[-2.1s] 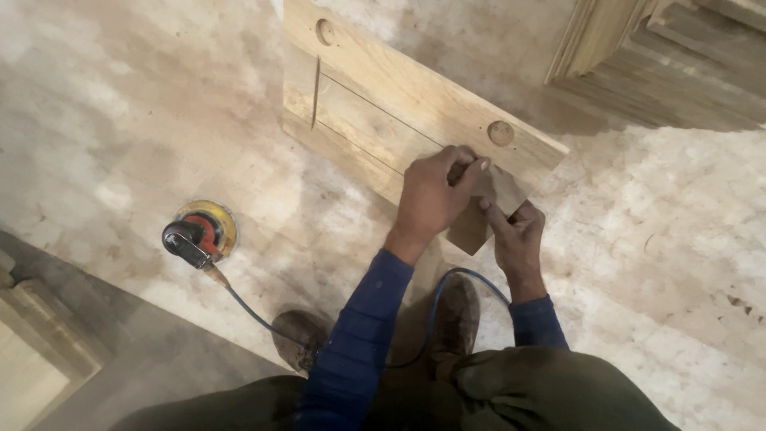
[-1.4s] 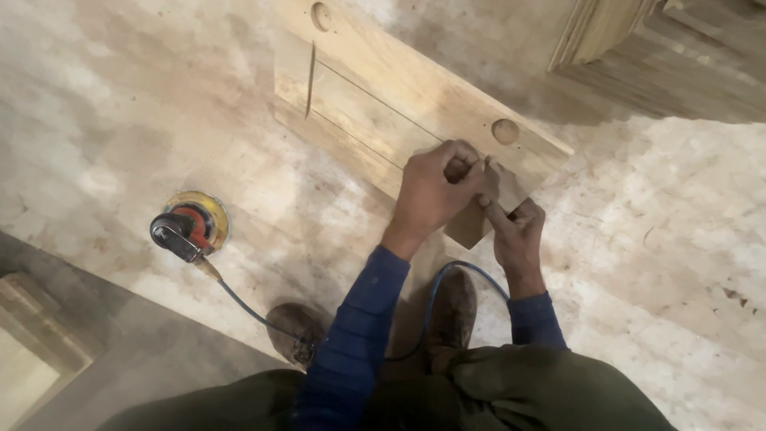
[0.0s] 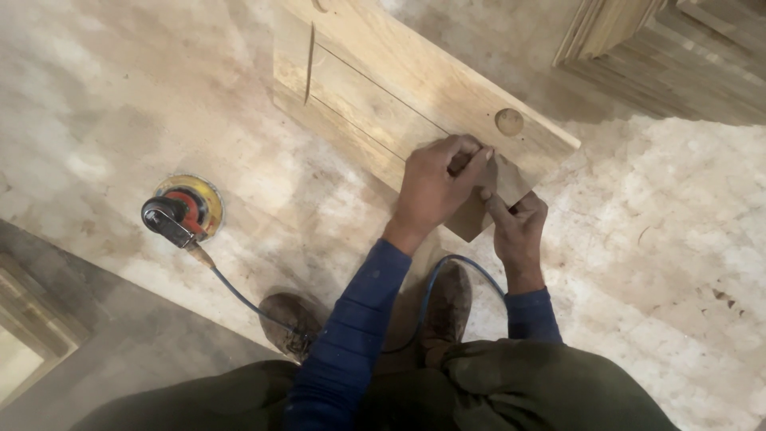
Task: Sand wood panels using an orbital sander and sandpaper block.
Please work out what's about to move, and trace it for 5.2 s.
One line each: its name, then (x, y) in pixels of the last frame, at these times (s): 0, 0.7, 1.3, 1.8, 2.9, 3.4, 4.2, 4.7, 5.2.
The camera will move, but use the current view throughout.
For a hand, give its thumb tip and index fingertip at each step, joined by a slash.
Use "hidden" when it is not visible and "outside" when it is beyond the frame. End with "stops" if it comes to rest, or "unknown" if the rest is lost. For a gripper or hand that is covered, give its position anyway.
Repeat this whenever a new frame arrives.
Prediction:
grooved wood panel with hinge holes: (403, 102) (403, 102) (405, 103) (389, 103) (345, 115) (647, 75) outside outside outside
left hand: (488, 153)/(480, 154) (483, 151)/(475, 151) (329, 141)/(341, 140) (297, 160)/(316, 166) (298, 147)/(313, 142) (341, 127)/(368, 105) (390, 120)/(398, 106) (414, 127)/(419, 111) (412, 130)/(415, 115)
right hand: (487, 194)/(490, 179) (484, 191)/(487, 180) (485, 185)/(488, 172) (477, 163)/(482, 135) (450, 172)/(463, 139) (685, 263)/(710, 236) outside outside outside

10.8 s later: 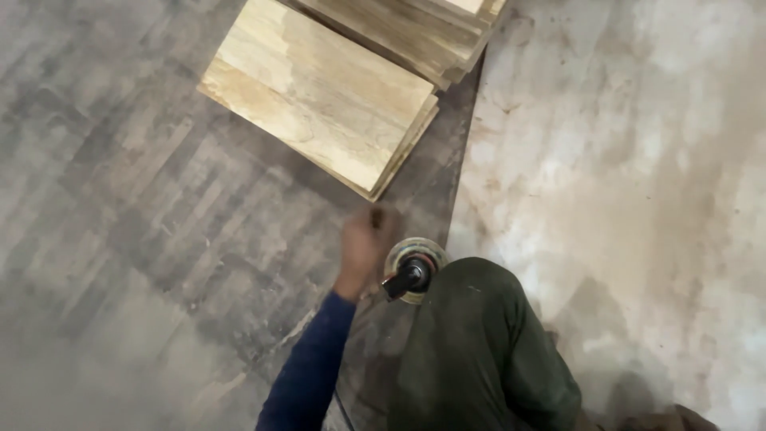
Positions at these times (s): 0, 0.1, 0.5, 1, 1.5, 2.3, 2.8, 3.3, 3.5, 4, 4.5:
yellow and orange orbital sander with blue hose: (414, 269) (414, 269) (414, 269) (414, 269) (414, 269) (414, 269) (414, 269) (414, 269) (414, 269) (502, 224) (615, 221)
grooved wood panel with darker grain patches: (317, 96) (317, 96) (291, 87) (278, 114) (433, 204) (654, 268) stops
left hand: (400, 213)/(395, 218) (378, 185)/(374, 208) (346, 180)/(325, 190) (288, 173)/(294, 182) (377, 254)/(398, 260) (654, 381)/(661, 392) (451, 229)/(451, 218) (412, 271)/(412, 242) (427, 279)/(425, 242) (504, 216)/(481, 195) (610, 224)/(610, 204)

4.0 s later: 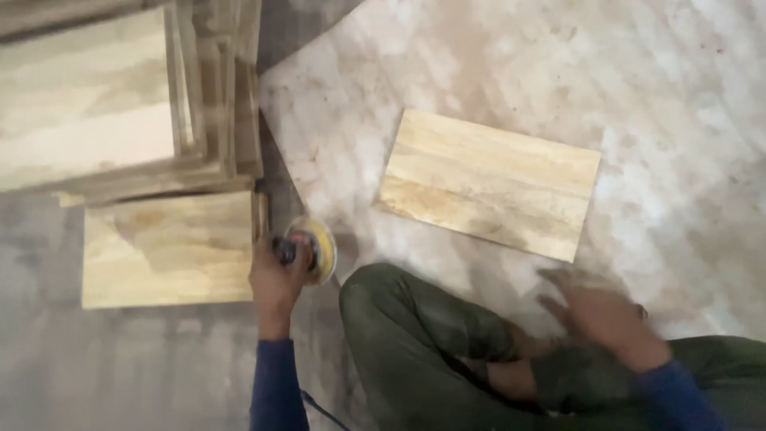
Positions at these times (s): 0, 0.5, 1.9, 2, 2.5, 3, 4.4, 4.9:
yellow and orange orbital sander with blue hose: (304, 251) (396, 178) (371, 170) (384, 172) (450, 197) (388, 135) (569, 203) (419, 106)
left hand: (309, 240)/(281, 236) (406, 176)/(393, 162) (379, 176)/(374, 161) (392, 178)/(388, 162) (454, 206)/(461, 188) (392, 133)/(383, 123) (561, 217)/(578, 196) (424, 103)/(409, 90)
right hand: (542, 302)/(535, 268) (583, 248)/(593, 227) outside outside outside (535, 285)/(551, 272) (627, 241)/(626, 234) (611, 235)/(610, 230)

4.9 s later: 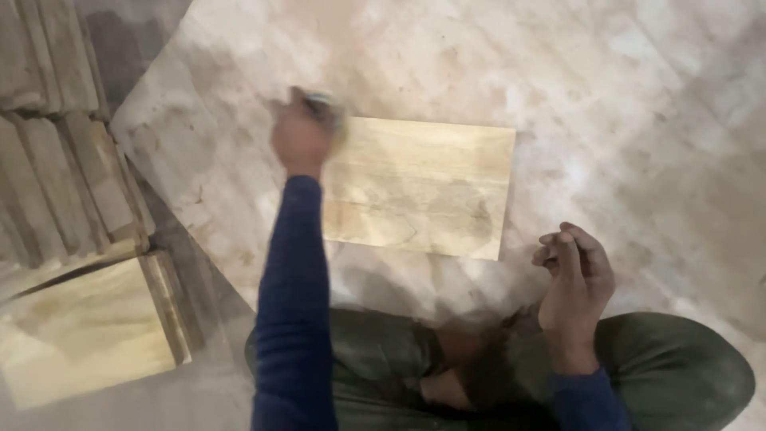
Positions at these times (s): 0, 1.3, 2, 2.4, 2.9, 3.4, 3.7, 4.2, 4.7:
yellow and orange orbital sander with blue hose: (320, 117) (346, 181) (359, 230) (325, 216) (492, 172) (283, 136) (376, 127) (449, 154) (356, 155)
left hand: (327, 106)/(306, 95) (355, 179)/(337, 157) (369, 238)/(367, 224) (333, 221)/(325, 209) (498, 173)/(510, 152) (284, 121)/(270, 116) (383, 112)/(368, 87) (451, 156)/(455, 132) (359, 148)/(339, 127)
right hand: (564, 237)/(563, 227) (543, 236)/(542, 225) (555, 236)/(555, 224) (562, 236)/(561, 225) (558, 240)/(556, 228) (518, 236)/(520, 225) (524, 235)/(526, 227) (544, 234)/(544, 225) (542, 231)/(546, 221)

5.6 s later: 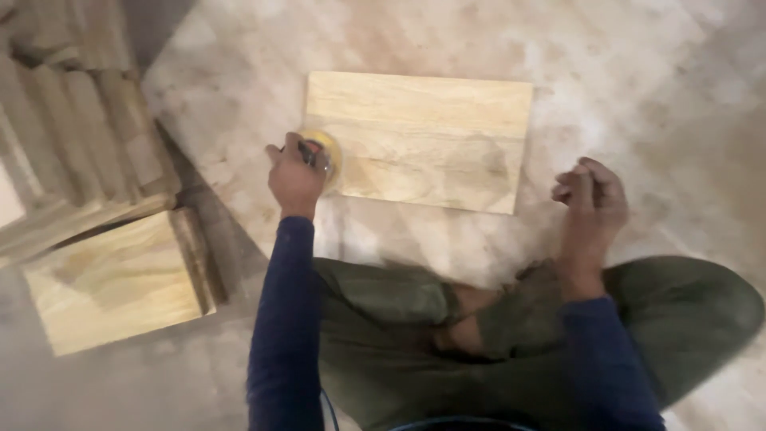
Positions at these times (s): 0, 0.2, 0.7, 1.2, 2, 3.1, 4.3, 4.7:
yellow and orange orbital sander with blue hose: (315, 156) (392, 165) (435, 193) (268, 179) (209, 201) (303, 166) (488, 191) (318, 121)
grooved wood panel with darker grain patches: (415, 141) (415, 141) (415, 141) (405, 139) (363, 195) (424, 119) (428, 127) (428, 127)
left hand: (327, 151)/(308, 141) (398, 165)/(396, 153) (445, 205)/(451, 188) (279, 172)/(254, 162) (205, 193)/(180, 202) (314, 160)/(288, 142) (493, 194)/(504, 176) (331, 113)/(317, 102)
right hand: (581, 169)/(582, 162) (579, 169)/(581, 161) (581, 164)/(582, 156) (496, 158)/(518, 164) (471, 209)/(444, 193) (483, 105)/(515, 76) (563, 115)/(571, 103) (591, 182)/(612, 162)

